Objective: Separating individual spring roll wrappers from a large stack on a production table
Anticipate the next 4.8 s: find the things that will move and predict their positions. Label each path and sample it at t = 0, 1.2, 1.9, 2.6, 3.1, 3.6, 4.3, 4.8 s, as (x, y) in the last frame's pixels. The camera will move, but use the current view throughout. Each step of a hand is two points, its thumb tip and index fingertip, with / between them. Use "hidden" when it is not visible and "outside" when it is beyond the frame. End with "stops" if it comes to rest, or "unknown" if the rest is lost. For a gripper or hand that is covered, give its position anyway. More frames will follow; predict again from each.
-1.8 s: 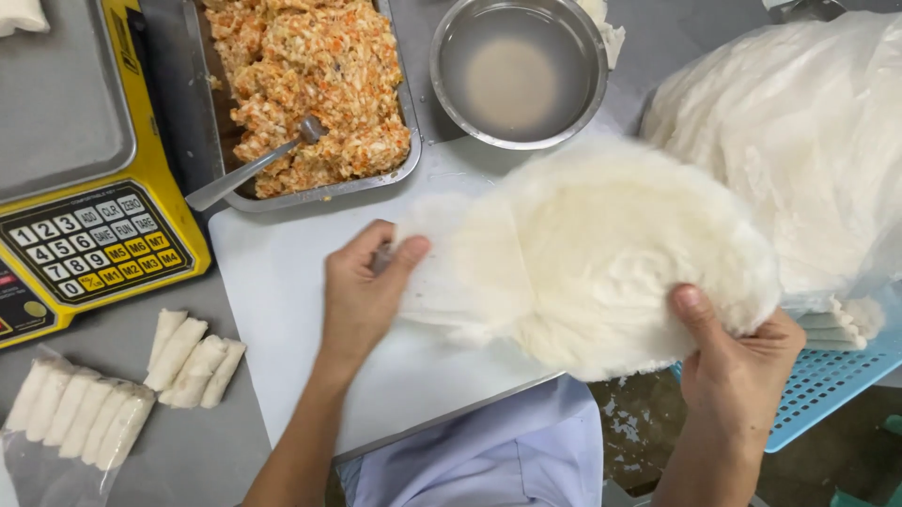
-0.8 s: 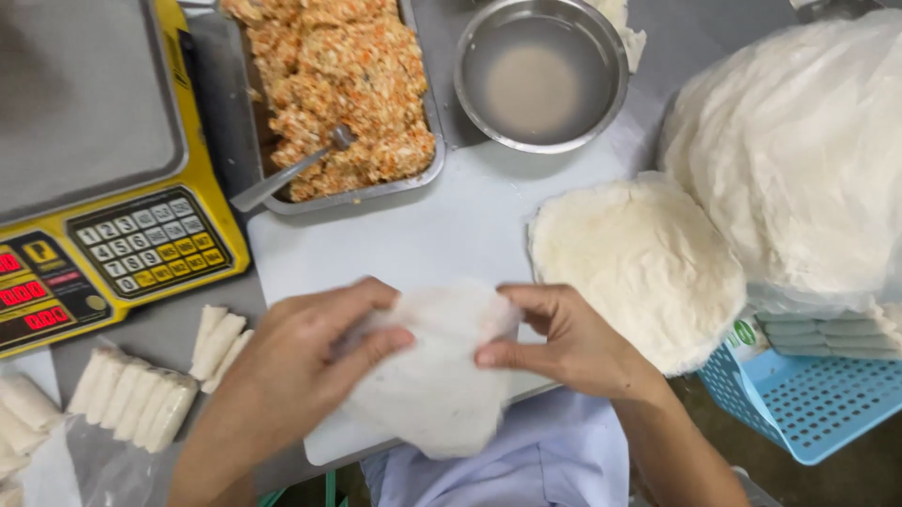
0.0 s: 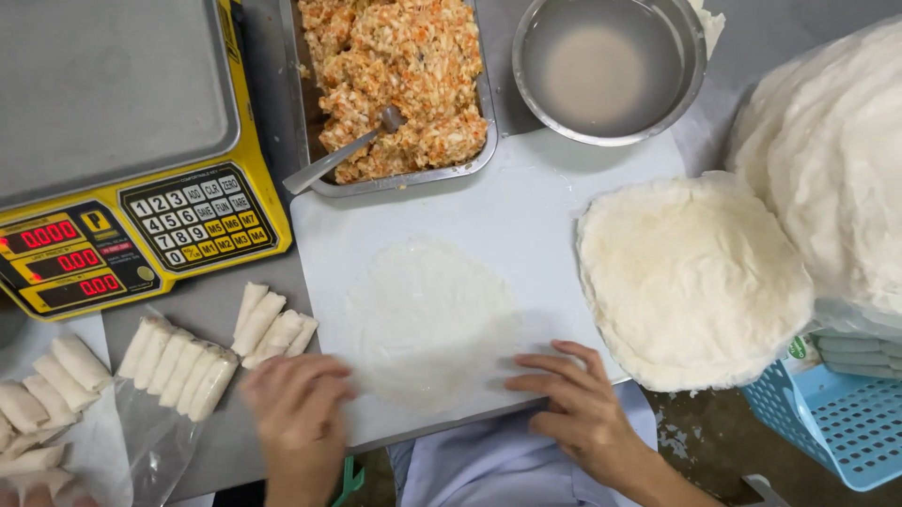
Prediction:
thin stack of spring roll wrappers: (693, 282) (696, 280) (702, 329) (738, 395) (723, 326) (645, 307) (640, 294) (639, 296)
single round translucent wrapper: hidden hidden (653, 310) (645, 320) (350, 221) (440, 331) stops
left hand: (324, 383)/(350, 399) (663, 321)/(674, 350) (604, 304)/(598, 310) (587, 246)/(583, 249) (365, 291)/(393, 242) (500, 425)/(529, 361) (700, 380)/(674, 375) (689, 375)/(690, 374)
right hand: (530, 397)/(541, 435) (817, 382)/(770, 358) (734, 356)/(735, 368) (850, 377)/(843, 359) (846, 340)/(798, 294) (748, 360)/(724, 383) (726, 380)/(713, 339) (695, 377)/(707, 337)

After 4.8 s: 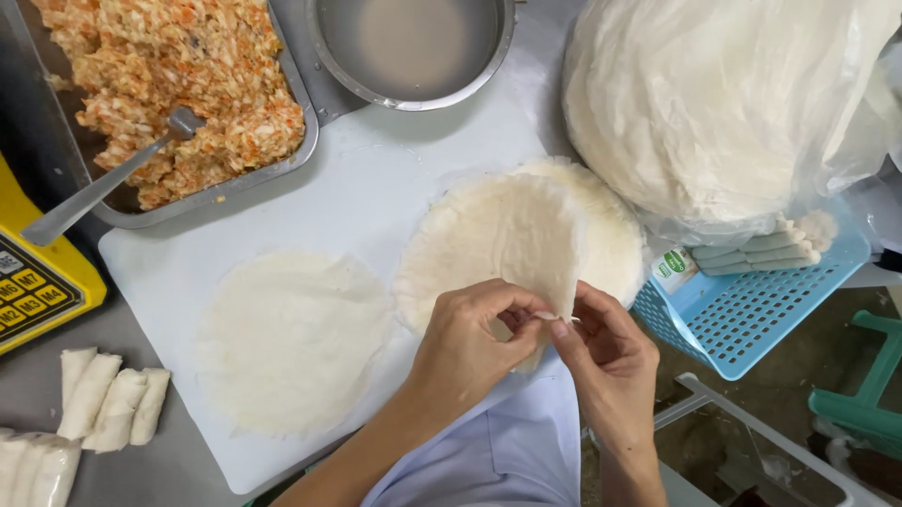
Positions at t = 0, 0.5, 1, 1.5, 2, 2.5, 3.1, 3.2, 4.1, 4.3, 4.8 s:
thin stack of spring roll wrappers: (493, 256) (497, 258) (514, 261) (489, 265) (571, 266) (706, 283) (536, 251) (532, 258) (520, 251) (523, 244) (525, 245)
single round translucent wrapper: hidden (525, 305) (496, 266) (493, 258) (496, 263) (166, 281) (299, 340) stops
left hand: (547, 325)/(546, 324) (521, 303)/(537, 302) (445, 287)/(459, 274) (510, 276)/(514, 251) (447, 234)/(479, 253) outside/(91, 148) (415, 362)/(400, 328) (471, 362)/(463, 334) (544, 303)/(556, 310) (546, 300)/(553, 303) (575, 347)/(535, 262)
right hand: (555, 325)/(563, 281) (550, 337)/(569, 293) (572, 321)/(594, 286) (553, 297)/(561, 306) (635, 255)/(619, 269) (819, 279)/(777, 240) (616, 287)/(600, 273) (605, 301)/(596, 302) (557, 330)/(587, 279) (567, 322)/(594, 282) (563, 317)/(584, 291)

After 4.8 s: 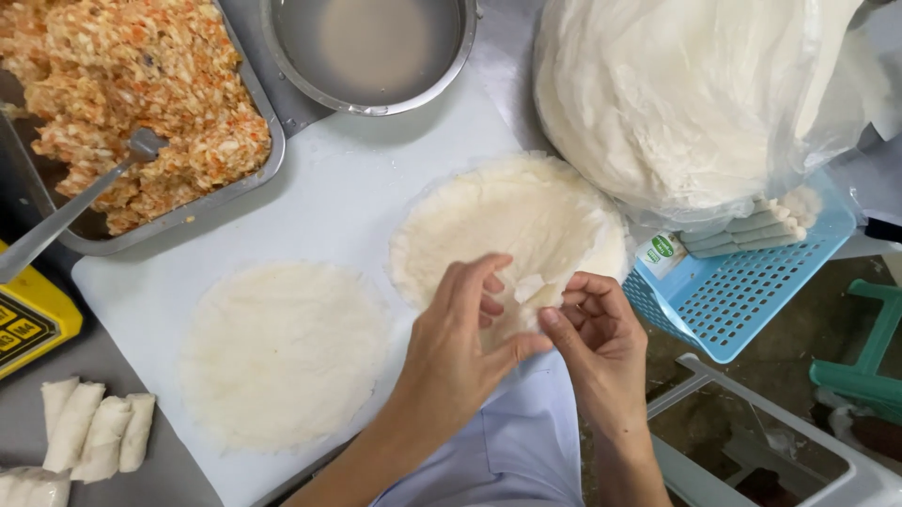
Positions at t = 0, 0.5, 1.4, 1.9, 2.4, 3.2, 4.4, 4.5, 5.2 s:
thin stack of spring roll wrappers: (500, 242) (497, 247) (505, 237) (576, 277) (629, 291) (490, 245) (493, 262) (492, 262) (597, 298)
single round translucent wrapper: hidden (499, 289) (514, 255) (464, 279) outside (270, 363) stops
single round translucent wrapper: hidden hidden hidden hidden hidden hidden (478, 266) (471, 263) (404, 284)
left hand: (554, 344)/(510, 259) (498, 314)/(510, 297) (502, 273)/(533, 270) (428, 200)/(435, 216) (8, 332)/outside (537, 320)/(531, 288) (468, 276)/(466, 280) (452, 274)/(459, 258) (327, 236)/(342, 225)
right hand: (544, 312)/(563, 285) (547, 310)/(559, 282) (547, 297)/(581, 300) (632, 256)/(618, 272) (689, 274)/(650, 250) (560, 315)/(551, 323) (574, 271)/(567, 259) (571, 271)/(568, 266) (712, 257)/(678, 234)

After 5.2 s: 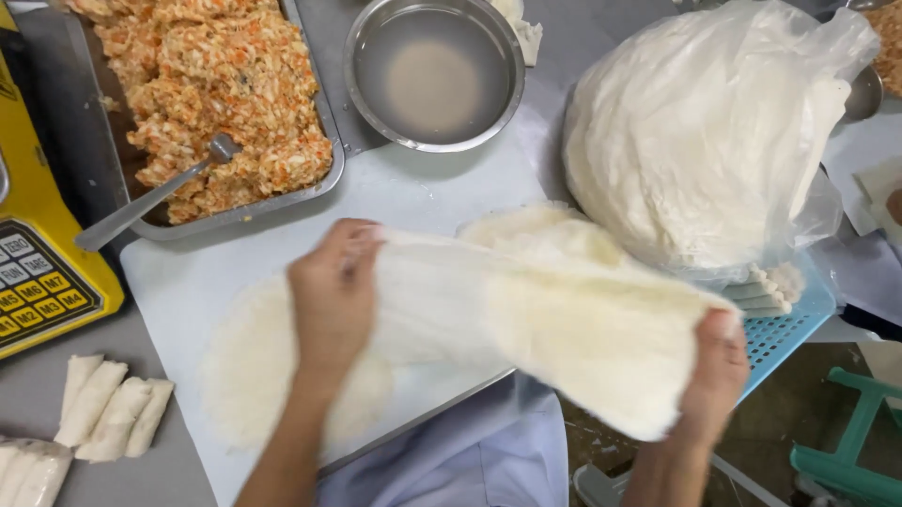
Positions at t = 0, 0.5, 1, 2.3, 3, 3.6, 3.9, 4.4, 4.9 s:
thin stack of spring roll wrappers: (606, 338) (620, 364) (515, 301) (488, 291) (485, 292) (486, 292) (485, 295) (498, 294) (495, 291)
single round translucent wrapper: (437, 303) (94, 338) (288, 365) (297, 359) stops
left hand: (371, 252)/(386, 243) (85, 312)/(88, 284) (406, 396)/(370, 356) (545, 353)/(542, 349) (542, 323)/(546, 333) (538, 325)/(544, 343) (533, 328)/(547, 328) (541, 377)/(528, 362) (558, 370)/(530, 301)
right hand: (713, 309)/(682, 288) (680, 316)/(615, 295) (596, 301)/(587, 315) (572, 338)/(571, 325) (556, 348)/(565, 331) (560, 346)/(567, 334) (548, 359)/(565, 325) (551, 366)/(567, 350) (553, 360)/(562, 331)

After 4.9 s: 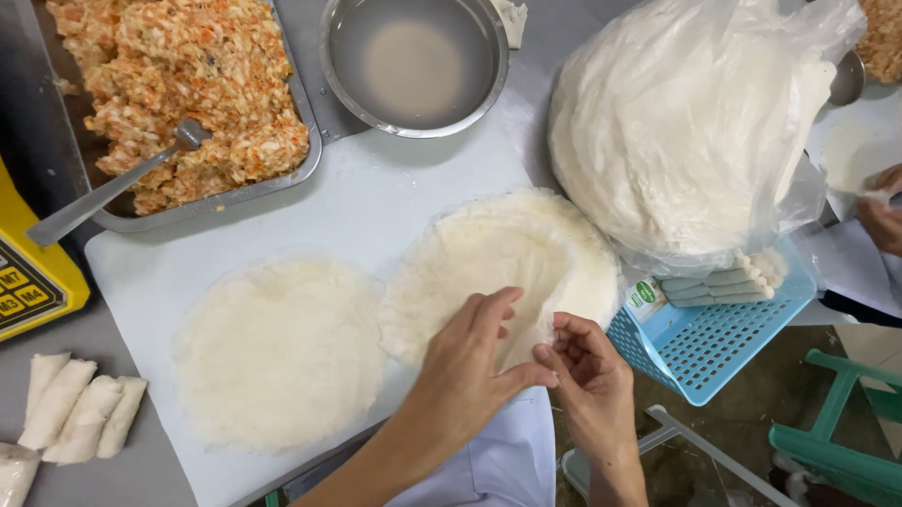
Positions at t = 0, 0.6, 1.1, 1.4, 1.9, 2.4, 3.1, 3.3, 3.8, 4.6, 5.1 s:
thin stack of spring roll wrappers: (482, 282) (486, 282) (474, 274) (601, 319) (582, 310) (604, 326) (637, 273) (605, 277) (611, 269) (590, 280) (515, 246)
single round translucent wrapper: hidden (493, 293) (506, 273) (459, 242) (490, 310) (522, 298) (526, 263) (506, 260) (503, 248) (419, 250) (387, 327)
left hand: (545, 361)/(517, 291) (473, 311)/(477, 320) (516, 296)/(517, 293) (400, 233)/(397, 243) (375, 260)/(435, 300) (505, 267)/(501, 260) (476, 251)/(485, 233) (535, 290)/(505, 240) (527, 254)/(492, 222) (345, 180)/(359, 168) (365, 337)/(362, 319)
right hand: (541, 350)/(549, 321) (569, 314)/(571, 291) (544, 307)/(548, 315) (682, 294)/(687, 280) (664, 326)/(671, 316) (676, 347)/(683, 308) (661, 266)/(679, 281) (614, 293)/(666, 313) (617, 280)/(711, 321) (702, 241)/(690, 274) (434, 359)/(442, 248)

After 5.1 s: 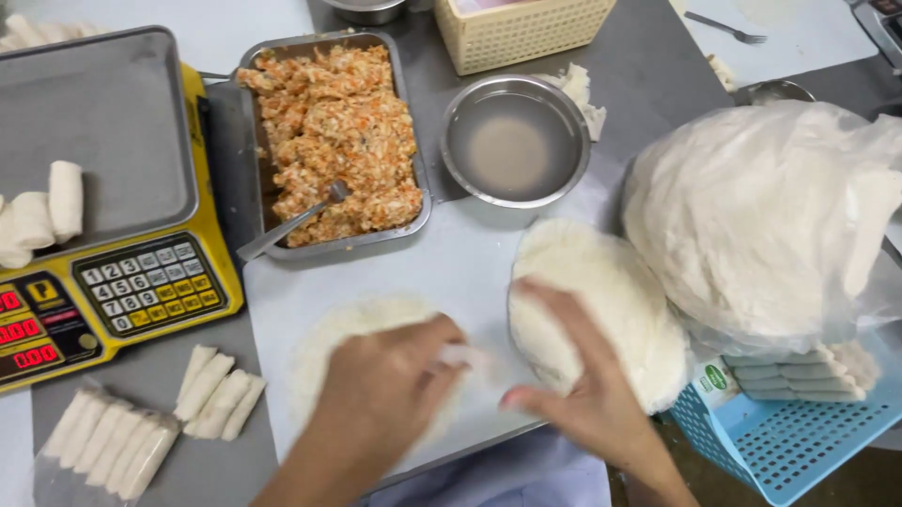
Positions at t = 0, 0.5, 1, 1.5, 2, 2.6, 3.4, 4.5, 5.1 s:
thin stack of spring roll wrappers: (592, 303) (592, 303) (592, 303) (552, 327) (513, 352) (522, 356) (522, 353) (521, 356) (529, 358)
single round translucent wrapper: (472, 361) (367, 323) (374, 373) stops
left hand: (457, 365)/(456, 349) (309, 362)/(310, 357) (287, 451)/(318, 462) (516, 355)/(522, 329) (498, 362)/(474, 313) (571, 443)/(565, 421) (572, 423)/(573, 418) (544, 427)/(572, 396) (552, 409)/(567, 364)
right hand: (515, 391)/(528, 299) (443, 354)/(428, 343) (530, 411)/(491, 400) (539, 404)/(536, 382) (580, 417)/(555, 395) (615, 418)/(591, 412) (577, 428)/(586, 400) (562, 435)/(605, 381) (577, 429)/(619, 383)

